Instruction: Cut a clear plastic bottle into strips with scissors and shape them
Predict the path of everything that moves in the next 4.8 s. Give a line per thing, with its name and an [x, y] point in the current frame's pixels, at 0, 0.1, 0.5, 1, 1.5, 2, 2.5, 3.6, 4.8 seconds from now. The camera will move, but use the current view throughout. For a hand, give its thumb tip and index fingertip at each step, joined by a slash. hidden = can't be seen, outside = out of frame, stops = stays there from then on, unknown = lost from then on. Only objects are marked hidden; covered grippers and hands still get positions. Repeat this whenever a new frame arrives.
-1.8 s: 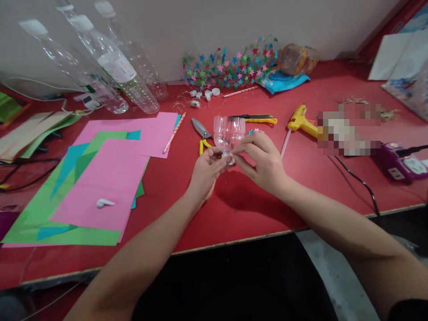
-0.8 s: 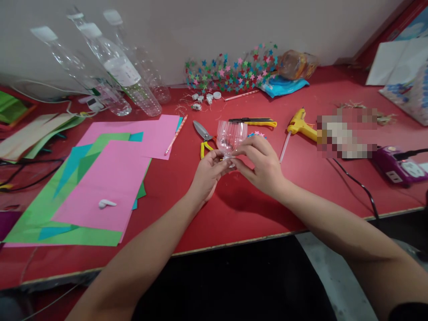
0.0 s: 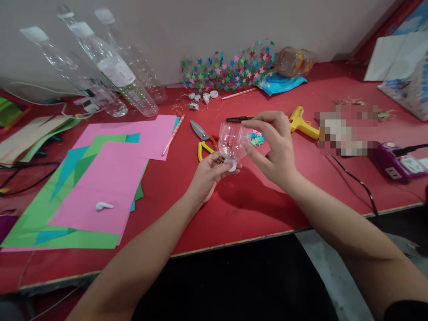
left hand: [235, 163]/[232, 157] [235, 163]/[233, 156] [237, 165]/[233, 159] [233, 159]/[227, 157] [232, 158]/[225, 157] [231, 158]/[224, 157] [230, 156]/[221, 155] [237, 160]/[231, 158] [233, 159]/[228, 158]
right hand: [243, 142]/[240, 128] [243, 142]/[241, 131] [249, 140]/[252, 142] [246, 145]/[242, 146] [235, 154]/[235, 158] [235, 153]/[236, 159] [232, 156]/[234, 162] [247, 139]/[243, 130] [235, 156]/[234, 163]

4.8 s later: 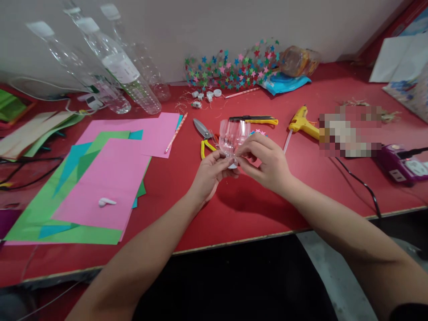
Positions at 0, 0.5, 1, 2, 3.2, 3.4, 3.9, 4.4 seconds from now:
right hand: [240, 155]/[238, 161] [236, 159]/[236, 167] [239, 155]/[237, 161] [254, 137]/[253, 132] [241, 153]/[236, 155] [239, 155]/[234, 160] [236, 158]/[231, 161] [236, 157]/[233, 162]

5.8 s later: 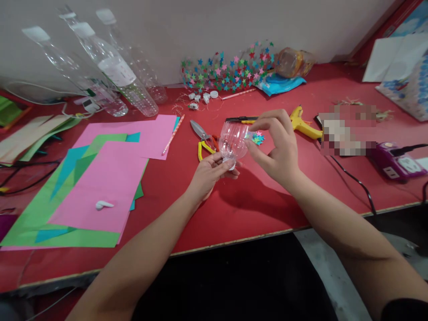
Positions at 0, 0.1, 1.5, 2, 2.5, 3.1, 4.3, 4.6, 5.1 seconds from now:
right hand: [247, 140]/[248, 133] [249, 139]/[250, 136] [237, 155]/[230, 158] [237, 157]/[233, 149] [240, 153]/[237, 140] [241, 155]/[238, 140] [248, 136]/[250, 134] [250, 136]/[251, 137] [245, 147]/[243, 144]

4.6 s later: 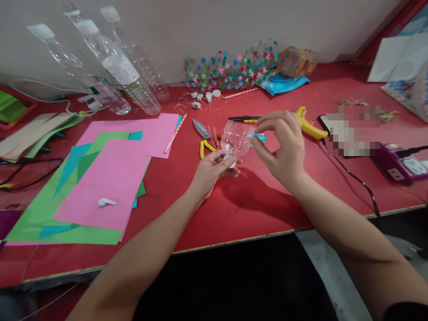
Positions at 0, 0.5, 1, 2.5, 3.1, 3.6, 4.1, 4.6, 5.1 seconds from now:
clear plastic bottle top cut into strips: [236, 144] [232, 141] [229, 141] [217, 143] [212, 132] [225, 136] [232, 142] [229, 142] [226, 140]
left hand: [236, 157]/[234, 157] [236, 155]/[231, 156] [234, 155]/[232, 155] [222, 151]/[220, 137] [219, 148]/[220, 142] [229, 155]/[231, 152] [232, 159]/[233, 158] [233, 157]/[232, 158] [232, 155]/[230, 154]
right hand: [254, 136]/[254, 136] [248, 147]/[246, 144] [238, 155]/[235, 160] [239, 160]/[235, 162] [244, 139]/[242, 136] [239, 145]/[242, 129] [243, 142]/[241, 132] [246, 140]/[244, 138] [235, 149]/[232, 152]

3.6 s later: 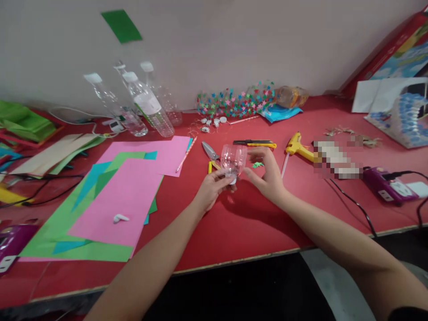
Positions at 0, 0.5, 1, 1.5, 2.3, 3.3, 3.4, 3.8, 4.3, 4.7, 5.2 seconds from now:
right hand: [245, 168]/[247, 155] [249, 166]/[247, 158] [251, 164]/[250, 163] [242, 172]/[240, 174] [239, 180]/[235, 184] [242, 177]/[238, 179] [248, 171]/[241, 169] [250, 164]/[247, 155] [251, 160]/[250, 157] [252, 165]/[255, 168] [243, 171]/[241, 171]

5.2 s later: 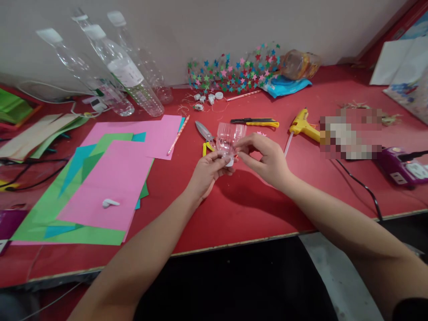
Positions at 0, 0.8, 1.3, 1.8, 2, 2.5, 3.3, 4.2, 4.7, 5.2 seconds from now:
left hand: [234, 157]/[232, 157] [230, 156]/[228, 158] [233, 158]/[231, 154] [237, 159]/[238, 159] [238, 161]/[239, 162] [238, 161]/[239, 163] [239, 163]/[238, 163] [232, 157]/[232, 159] [233, 156]/[232, 160] [236, 159]/[232, 154]
right hand: [240, 151]/[238, 151] [237, 159]/[237, 165] [237, 158]/[234, 161] [252, 145]/[247, 134] [247, 142]/[246, 129] [253, 144]/[254, 141] [255, 142]/[257, 143] [242, 155]/[238, 159] [240, 159]/[235, 163] [238, 160]/[233, 160]

